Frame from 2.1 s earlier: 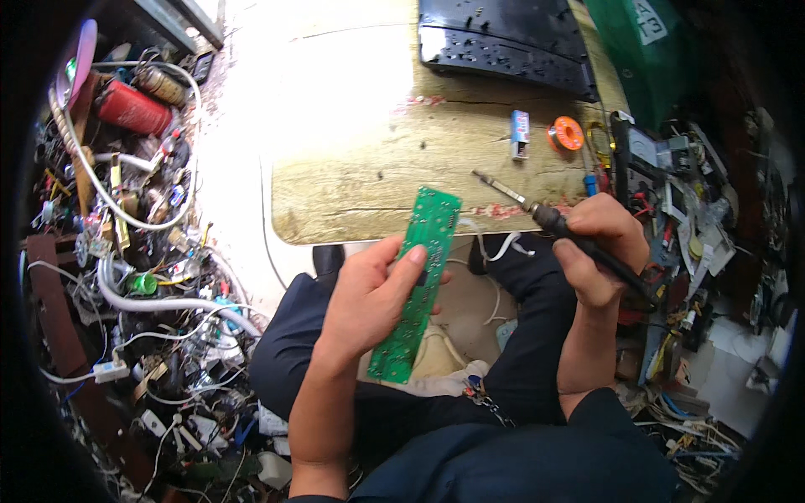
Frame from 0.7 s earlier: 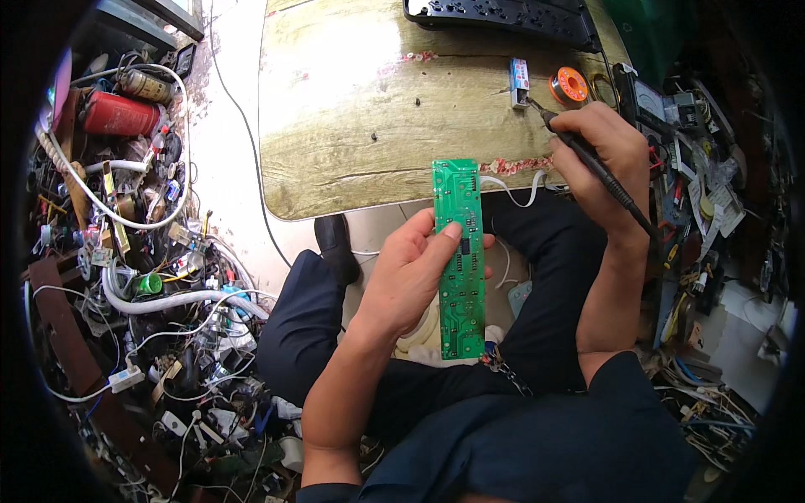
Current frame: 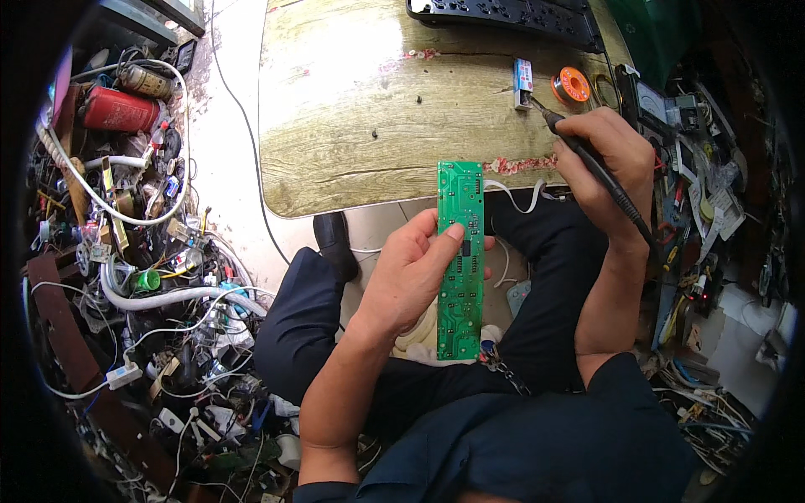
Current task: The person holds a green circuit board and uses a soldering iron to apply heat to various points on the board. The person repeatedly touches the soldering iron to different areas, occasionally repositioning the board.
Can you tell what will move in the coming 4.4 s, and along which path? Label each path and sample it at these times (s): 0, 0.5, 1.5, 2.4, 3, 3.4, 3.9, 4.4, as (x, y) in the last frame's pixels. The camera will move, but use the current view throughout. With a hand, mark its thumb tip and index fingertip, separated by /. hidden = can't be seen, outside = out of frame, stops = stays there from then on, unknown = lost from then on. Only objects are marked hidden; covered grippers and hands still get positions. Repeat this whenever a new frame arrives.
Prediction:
green circuit board with ribbon cable: (460, 260) (459, 257) (442, 256) (443, 255) (442, 256) (442, 256) (441, 262) (441, 264)
black-handled soldering iron: (582, 151) (603, 155) (533, 250) (524, 245) (521, 247) (524, 244) stops
left hand: (459, 225)/(473, 219) (460, 228)/(473, 217) (443, 228)/(456, 216) (443, 229)/(453, 220) (442, 229)/(453, 217) (442, 231)/(453, 217) (443, 228)/(459, 216) (441, 225)/(459, 216)
right hand: (570, 145)/(571, 130) (590, 147)/(601, 133) (533, 264)/(549, 243) (522, 255)/(531, 235) (518, 255)/(529, 235) (519, 253)/(530, 230) (523, 251)/(535, 231) (528, 253)/(543, 231)

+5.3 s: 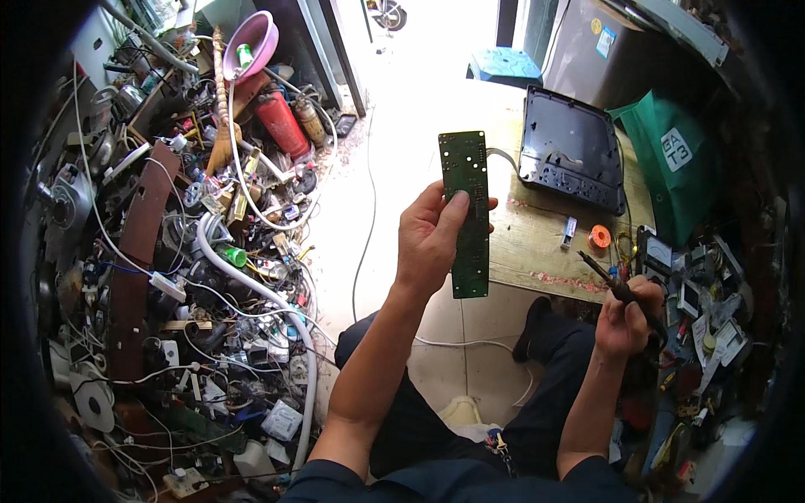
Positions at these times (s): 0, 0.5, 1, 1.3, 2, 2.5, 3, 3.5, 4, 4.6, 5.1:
green circuit board with ribbon cable: (468, 215) (545, 254) (595, 335) (601, 348) (603, 347) (604, 348) (604, 349) (603, 347) (603, 347) (603, 349) (578, 335)
black-handled soldering iron: (619, 289) (669, 347) (637, 364) (623, 347) (619, 347) (620, 345) (619, 344) (619, 346) (619, 343) (618, 342) (590, 327)
left hand: (461, 194)/(477, 186) (547, 225)/(562, 220) (601, 312)/(612, 313) (605, 325)/(616, 328) (608, 326)/(619, 330) (609, 327)/(619, 329) (608, 328)/(619, 329) (609, 327)/(619, 328) (609, 326)/(619, 328) (608, 327)/(618, 328) (581, 315)/(593, 316)
right hand: (633, 308)/(636, 291) (675, 365)/(683, 347) (623, 378)/(647, 373) (616, 358)/(635, 345) (614, 353)/(627, 340) (615, 352)/(628, 340) (613, 349)/(627, 338) (613, 351)/(627, 339) (612, 348)/(626, 336) (612, 347)/(625, 335) (584, 332)/(594, 318)

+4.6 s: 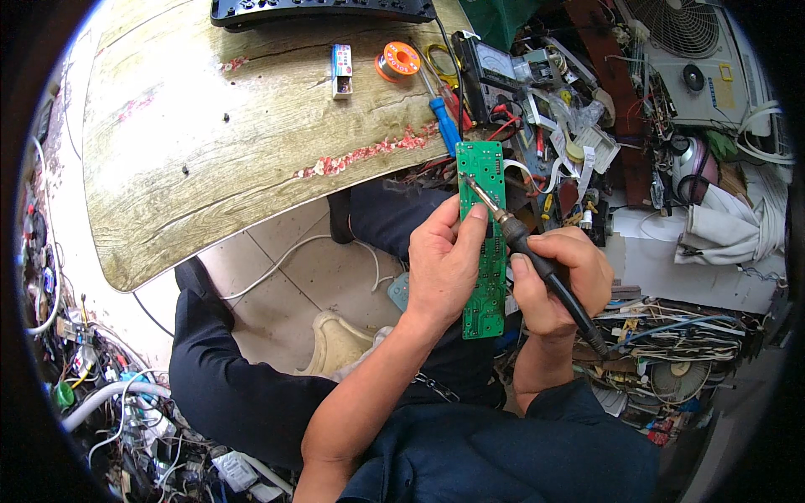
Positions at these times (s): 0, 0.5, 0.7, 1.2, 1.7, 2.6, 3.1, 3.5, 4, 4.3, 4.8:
green circuit board with ribbon cable: (484, 240) (435, 237) (366, 234) (322, 288) (232, 248) (168, 214) (262, 275) (332, 322) (355, 265) (345, 262) (353, 261)
black-handled soldering iron: (528, 251) (473, 249) (426, 263) (480, 376) (544, 295) (482, 167) (496, 168) (525, 163) (521, 161) (517, 157) (534, 152)
left hand: (479, 207)/(493, 200) (426, 206)/(442, 194) (351, 205)/(373, 208) (382, 224)/(401, 230) (262, 284)/(264, 285) (219, 261)/(216, 251) (259, 275)/(260, 261) (334, 355)/(325, 319) (330, 230)/(386, 224) (293, 221)/(374, 210) (358, 239)/(353, 227)
right hand: (519, 258)/(540, 241) (463, 256)/(479, 236) (417, 270)/(425, 252) (491, 394)/(514, 385) (560, 316)/(578, 283) (505, 177)/(506, 145) (524, 174)/(519, 152) (545, 173)/(541, 152) (544, 174)/(536, 155) (542, 172)/(533, 149) (552, 165)/(542, 141)

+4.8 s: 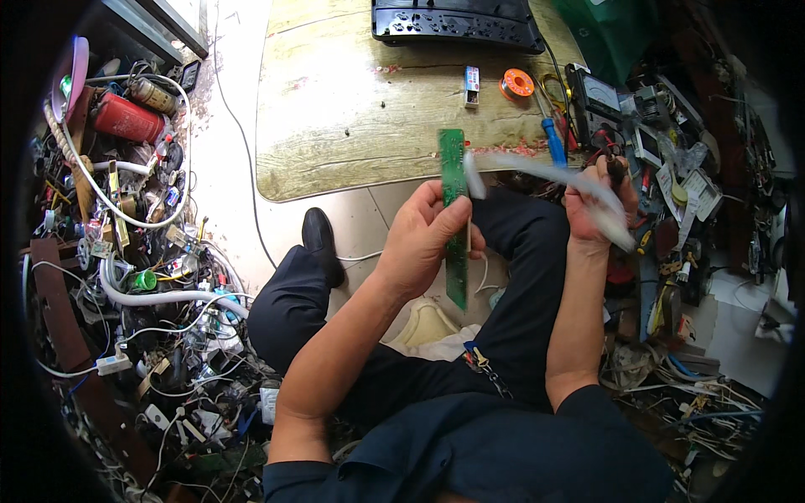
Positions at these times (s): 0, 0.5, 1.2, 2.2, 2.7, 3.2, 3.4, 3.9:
green circuit board with ribbon cable: (455, 219) (446, 226) (452, 234) (337, 138) (384, 172) (428, 191) (438, 193) (445, 200)
black-handled soldering iron: (615, 169) (628, 176) (600, 183) (598, 184) (597, 182) (606, 176) (603, 160) (564, 155)
left hand: (462, 200)/(462, 197) (442, 189)/(457, 193) (427, 199)/(462, 204) (278, 119)/(342, 94) (341, 135)/(401, 123) (400, 153)/(424, 141) (418, 162)/(437, 143) (425, 171)/(448, 153)
right hand: (630, 182)/(622, 159) (645, 191)/(630, 192) (618, 197)/(613, 174) (616, 192)/(611, 176) (619, 193)/(612, 177) (618, 197)/(620, 170) (620, 184)/(621, 155) (568, 176)/(577, 143)

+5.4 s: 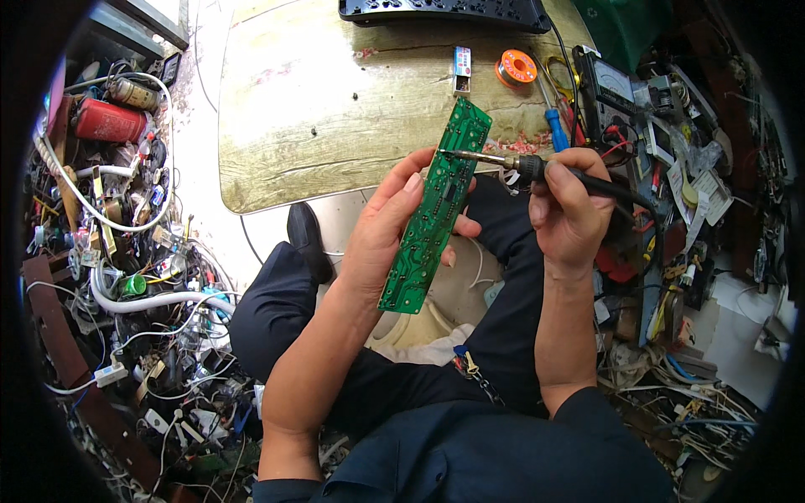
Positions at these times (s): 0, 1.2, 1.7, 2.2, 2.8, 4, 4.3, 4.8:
black-handled soldering iron: (541, 170) (540, 159) (539, 159) (537, 158) (531, 158) (527, 157) (533, 157) (526, 156)
left hand: (414, 176)/(437, 151) (422, 168)/(442, 143) (423, 169)/(436, 140) (419, 168)/(433, 139) (414, 167)/(432, 140) (411, 165)/(433, 142) (410, 164)/(433, 140) (408, 165)/(427, 138)
right hand: (555, 166)/(553, 159) (563, 153)/(556, 153) (560, 151)/(555, 154) (558, 151)/(553, 155) (553, 150)/(548, 156) (548, 149)/(542, 153) (556, 149)/(548, 153) (548, 149)/(540, 153)

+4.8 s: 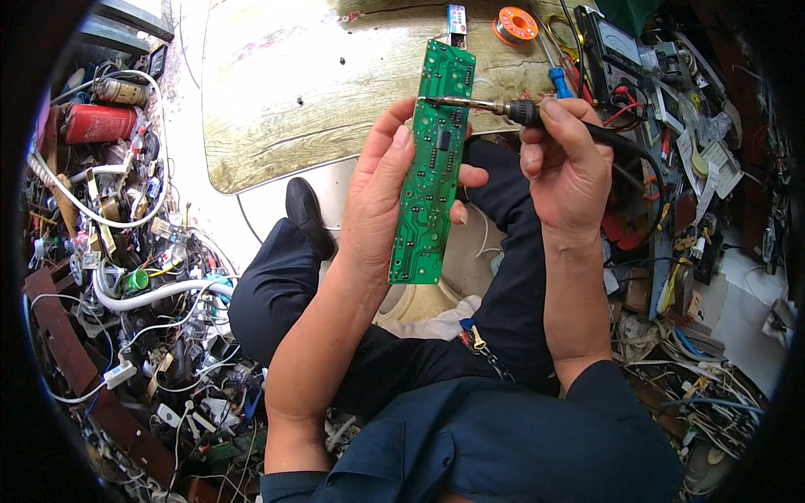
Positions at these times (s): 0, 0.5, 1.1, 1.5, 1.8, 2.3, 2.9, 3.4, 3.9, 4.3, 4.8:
green circuit board with ribbon cable: (433, 162) (435, 161) (436, 162) (437, 163) (438, 165) (432, 156) (424, 156) (423, 158) (427, 158) (427, 156) (457, 132)
black-handled soldering iron: (532, 114) (533, 114) (533, 113) (532, 114) (532, 113) (554, 116) (541, 138) (534, 156) (532, 162) (532, 162) (602, 151)
left hand: (401, 126)/(421, 98) (404, 122)/(427, 99) (408, 125)/(427, 95) (410, 124)/(430, 101) (411, 126)/(430, 103) (400, 120)/(436, 108) (385, 130)/(426, 111) (381, 136)/(422, 119) (387, 139)/(422, 123) (385, 138)/(421, 117) (450, 169)/(439, 134)
right hand: (556, 106)/(547, 110) (556, 106)/(549, 113) (556, 108)/(551, 109) (554, 108)/(550, 110) (557, 106)/(550, 108) (585, 118)/(579, 110) (548, 155)/(560, 126) (526, 170)/(550, 146) (521, 179)/(545, 152) (528, 179)/(552, 153) (627, 169)/(622, 139)

